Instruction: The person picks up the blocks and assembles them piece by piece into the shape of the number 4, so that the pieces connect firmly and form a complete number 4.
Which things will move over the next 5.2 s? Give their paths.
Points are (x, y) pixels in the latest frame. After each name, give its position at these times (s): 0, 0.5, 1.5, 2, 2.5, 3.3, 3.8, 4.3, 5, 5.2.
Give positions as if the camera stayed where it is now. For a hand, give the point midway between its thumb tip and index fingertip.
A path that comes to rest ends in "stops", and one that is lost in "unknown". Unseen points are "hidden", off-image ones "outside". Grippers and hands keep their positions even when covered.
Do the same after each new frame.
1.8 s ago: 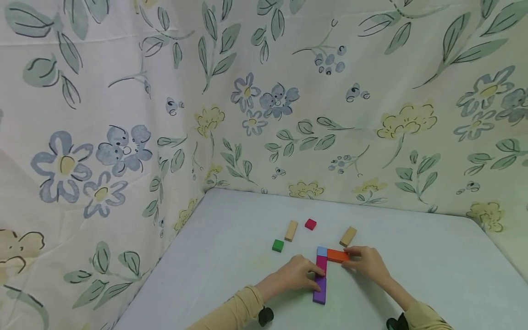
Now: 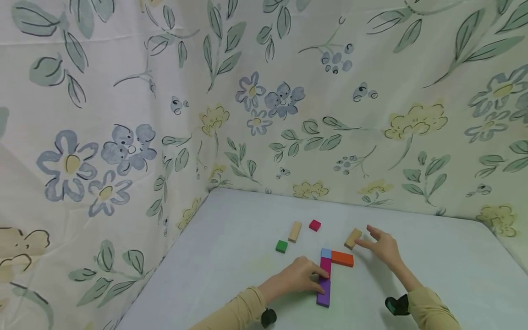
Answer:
plain wooden rectangular block: (353, 238) (353, 239) (353, 238) (354, 239) (356, 238) (351, 226) (343, 218) (335, 217) (330, 227) (328, 229)
right hand: (363, 236) (360, 240) (357, 243) (359, 243) (362, 241) (355, 228) (348, 221) (339, 219) (333, 229) (331, 231)

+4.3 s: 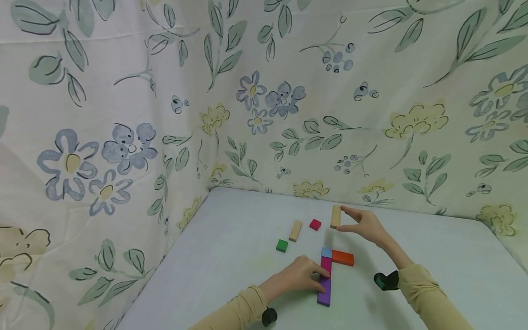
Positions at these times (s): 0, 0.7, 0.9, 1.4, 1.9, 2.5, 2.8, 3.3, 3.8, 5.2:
plain wooden rectangular block: (336, 216) (331, 226) (328, 229) (328, 234) stops
right hand: (340, 219) (334, 228) (331, 230) (330, 236) (330, 239) unknown

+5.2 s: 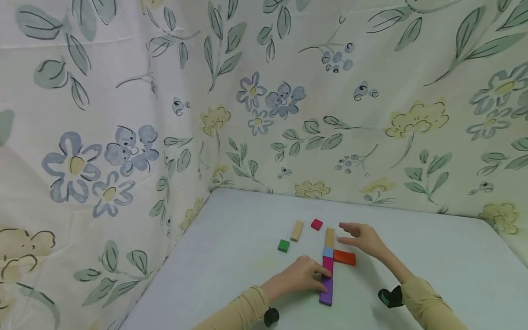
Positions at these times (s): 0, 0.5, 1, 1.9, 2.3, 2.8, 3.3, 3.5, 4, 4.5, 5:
left hand: (331, 287) (331, 287) (330, 287) (330, 287) (330, 287) (332, 287) (327, 268) (321, 264) (305, 260) (304, 272) (305, 276)
right hand: (339, 233) (337, 240) (334, 253) (331, 261) stops

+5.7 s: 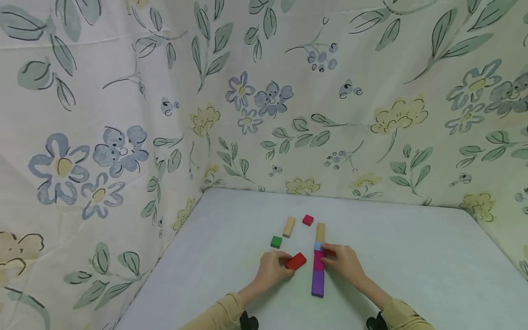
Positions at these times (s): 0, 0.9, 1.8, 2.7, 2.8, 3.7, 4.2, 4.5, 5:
red rectangular block: (295, 262) (295, 248) (296, 239) (300, 237) (301, 238) (305, 243) stops
left hand: (293, 267) (292, 252) (292, 241) (297, 237) (298, 238) (301, 242) stops

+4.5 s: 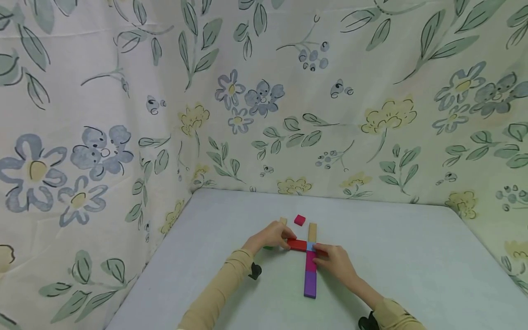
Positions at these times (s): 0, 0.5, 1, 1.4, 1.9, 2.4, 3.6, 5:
left hand: (293, 245) (294, 246) (295, 246) (295, 246) (296, 239) (295, 237) (281, 225) (267, 244)

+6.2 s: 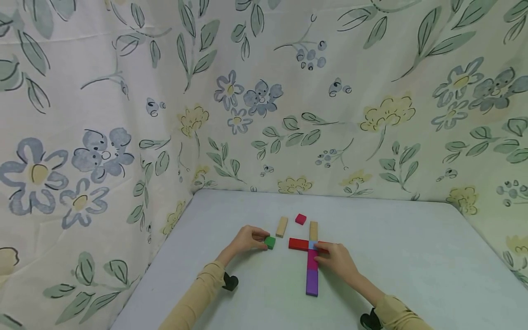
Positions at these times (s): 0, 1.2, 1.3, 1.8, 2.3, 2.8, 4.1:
green square block: (270, 242) (282, 242) stops
left hand: (268, 244) (280, 243) (280, 243) (281, 244) (282, 242) (282, 240) (278, 224)

